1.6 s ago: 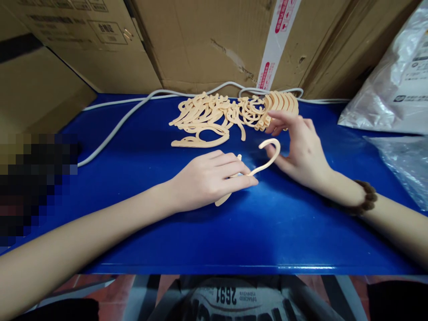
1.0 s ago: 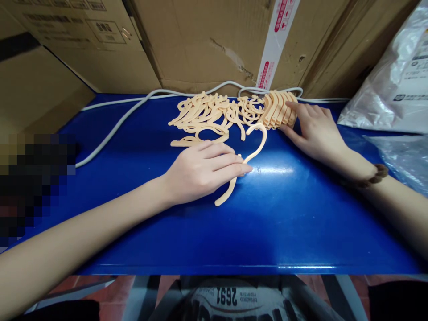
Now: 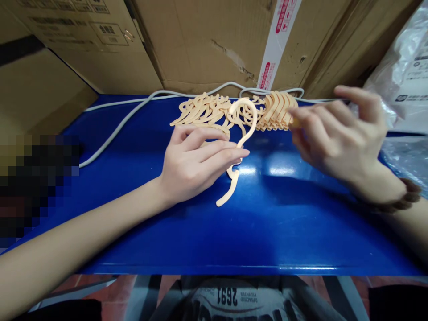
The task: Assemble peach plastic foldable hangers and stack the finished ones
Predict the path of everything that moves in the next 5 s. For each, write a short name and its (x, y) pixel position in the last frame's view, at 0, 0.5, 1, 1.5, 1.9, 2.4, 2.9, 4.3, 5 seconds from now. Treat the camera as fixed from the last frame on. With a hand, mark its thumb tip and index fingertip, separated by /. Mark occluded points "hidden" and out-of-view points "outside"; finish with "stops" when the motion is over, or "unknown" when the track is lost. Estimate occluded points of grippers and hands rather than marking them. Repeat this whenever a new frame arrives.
peach plastic hanger hook: (252, 120) (254, 134) (254, 134) (249, 134) (246, 122) (245, 130) (272, 128) (269, 133) (270, 132)
peach plastic hanger arm: (294, 123) (252, 171) (251, 173) (249, 179) (249, 179) (249, 179) (248, 174) (240, 204) (248, 212)
left hand: (238, 155)/(246, 151) (238, 163)/(249, 158) (240, 162)/(250, 155) (236, 160)/(247, 153) (238, 158)/(244, 153) (243, 166)/(252, 161) (252, 187)/(251, 173) (256, 200)/(245, 181) (248, 215)/(255, 211)
right hand: (294, 128)/(288, 114) (249, 200)/(240, 192) (245, 208)/(238, 193) (250, 217)/(245, 181) (252, 189)/(244, 151) (256, 200)/(241, 145) (281, 123)/(266, 121) (261, 146)/(266, 139) (260, 147)/(267, 139)

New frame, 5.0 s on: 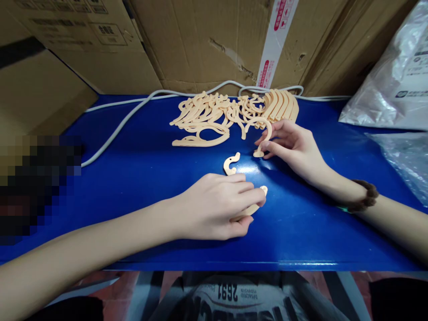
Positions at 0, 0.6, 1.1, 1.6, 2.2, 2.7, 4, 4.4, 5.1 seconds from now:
peach plastic hanger hook: (268, 130) (270, 128) (271, 129) (272, 130) (271, 131) (273, 132) (272, 133) (269, 138) (268, 140)
peach plastic hanger arm: (247, 209) (225, 151) (229, 168) (222, 170) (216, 167) (207, 162) (218, 162) stops
left hand: (247, 212)/(254, 208) (223, 155)/(240, 142) (241, 167)/(229, 162) (239, 169)/(246, 157) (241, 168)/(248, 155) (243, 169)/(233, 164) (245, 171)/(245, 161) (247, 174)/(246, 163) (246, 175)/(248, 163)
right hand: (259, 145)/(266, 137) (261, 143)/(268, 136) (262, 146)/(266, 141) (262, 148)/(266, 138) (264, 145)/(261, 128) (264, 145)/(266, 130) (264, 147)/(261, 130) (263, 152)/(258, 134) (260, 153)/(258, 139)

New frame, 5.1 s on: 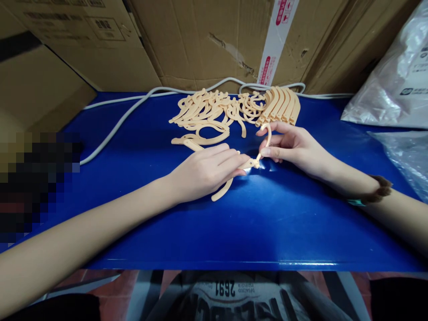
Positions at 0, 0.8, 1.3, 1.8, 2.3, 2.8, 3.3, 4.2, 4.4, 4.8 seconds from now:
peach plastic hanger hook: (269, 138) (271, 138) (270, 137) (257, 119) (247, 121) (250, 124) (249, 125) (240, 120) (237, 119) (241, 123)
peach plastic hanger arm: (219, 160) (215, 158) (213, 157) (224, 176) (216, 180) (217, 180) (217, 179) (214, 173) stops
peach plastic hanger arm: hidden hidden hidden (294, 103) (294, 103) (297, 102) (308, 104) (325, 84) (328, 75) (265, 137)
left hand: (247, 174)/(248, 162) (245, 172)/(243, 160) (245, 169)/(243, 157) (252, 170)/(247, 156) (247, 155)/(240, 159) (244, 158)/(239, 162) (246, 156)/(239, 162) (236, 146)/(238, 147) (235, 143)/(235, 144) (241, 146)/(239, 151)
right hand: (261, 152)/(258, 137) (260, 153)/(255, 136) (261, 154)/(254, 132) (290, 112)/(292, 96) (292, 118)/(288, 104) (302, 112)/(298, 102) (301, 111)/(302, 109) (307, 103)/(318, 100) (307, 108)/(335, 87) (263, 148)/(259, 139)

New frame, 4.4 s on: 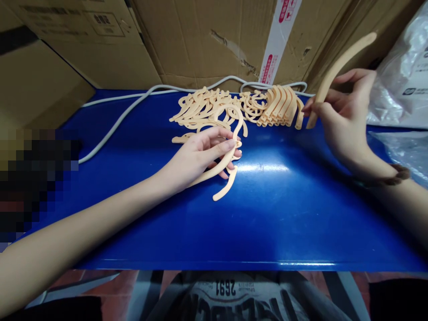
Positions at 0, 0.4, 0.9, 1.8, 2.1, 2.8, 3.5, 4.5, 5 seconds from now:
peach plastic hanger hook: (239, 118) (243, 122) (244, 124) (250, 134) (249, 127) (246, 128) (246, 124) (250, 125) (251, 123)
peach plastic hanger arm: (332, 73) (268, 137) (266, 157) (264, 157) (264, 159) (265, 161) (264, 164) stops
left hand: (237, 142)/(237, 144) (243, 146)/(241, 150) (242, 143)/(239, 153) (248, 147)/(241, 162) (246, 150)/(242, 157) (243, 153)/(242, 155) (243, 155)/(241, 156) (240, 152)/(242, 156) (236, 150)/(243, 145)
right hand: (310, 107)/(339, 86) (265, 148)/(261, 138) (259, 163)/(252, 154) (260, 161)/(249, 150) (259, 162)/(249, 151) (259, 164)/(246, 151) (256, 169)/(244, 154) (254, 172)/(241, 157) (253, 168)/(242, 156)

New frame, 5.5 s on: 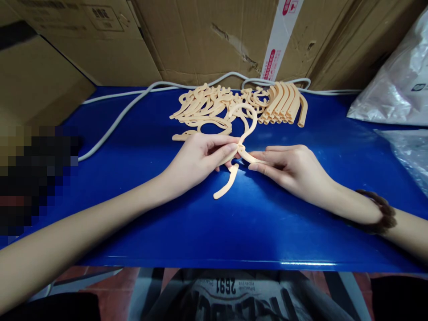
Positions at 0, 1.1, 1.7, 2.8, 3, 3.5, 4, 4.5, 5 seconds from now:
peach plastic hanger hook: (253, 119) (251, 120) (259, 136) (256, 134) (258, 131) (270, 133) (278, 143) stops
peach plastic hanger arm: (221, 160) (200, 158) (200, 156) (202, 158) (205, 161) (251, 178) (285, 177) (287, 171) (287, 167)
peach plastic hanger arm: (269, 164) (268, 162) (268, 158) (265, 132) (265, 129) (277, 129) (276, 130) (273, 134) (273, 135)
left hand: (240, 147)/(247, 144) (236, 156)/(235, 153) (243, 166)/(230, 159) (247, 168)/(229, 161) (247, 171)/(238, 159) (251, 179)/(241, 174) (249, 178)/(243, 173) (241, 162)/(237, 161) (242, 166)/(243, 155)
right hand: (254, 166)/(242, 158) (255, 166)/(245, 159) (254, 166)/(254, 161) (259, 153)/(254, 144) (261, 152)/(256, 145) (279, 148)/(272, 137) (283, 139)/(277, 127) (279, 138)/(270, 133) (277, 136)/(271, 134)

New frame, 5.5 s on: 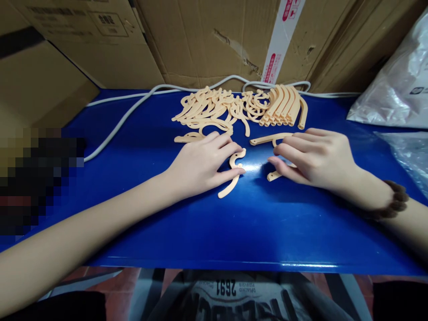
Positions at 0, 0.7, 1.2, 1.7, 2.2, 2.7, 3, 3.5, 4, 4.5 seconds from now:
peach plastic hanger hook: (276, 143) (281, 138) (284, 134) (281, 135) (277, 134) (280, 131) (273, 138) stops
peach plastic hanger arm: (284, 171) (284, 170) (279, 164) (278, 165) (275, 159) (277, 162) (275, 165) (273, 166) stops
peach plastic hanger arm: (274, 137) (279, 136) (283, 130) (286, 128) (282, 133) (287, 120) (280, 129) (279, 129) (278, 131) (280, 127)
peach plastic notched hanger end piece: (234, 176) (230, 166) (234, 160) (235, 151) (236, 154) (237, 155) (238, 159) (238, 160) (239, 163) (239, 164)
left hand: (244, 169)/(238, 153) (238, 164)/(240, 151) (237, 163)/(248, 150) (234, 158)/(252, 134) (240, 157)/(244, 151) (240, 156)/(243, 153) (242, 159)/(242, 159) (240, 160)/(235, 162) (238, 162)/(234, 167) (237, 166)/(230, 176)
right hand: (270, 160)/(280, 161) (273, 179)/(273, 178) (262, 170)/(260, 165) (259, 171)/(258, 163) (268, 163)/(253, 153) (271, 164)/(250, 154) (269, 166)/(246, 156) (259, 174)/(260, 164) (258, 175)/(252, 161) (259, 174)/(249, 160)

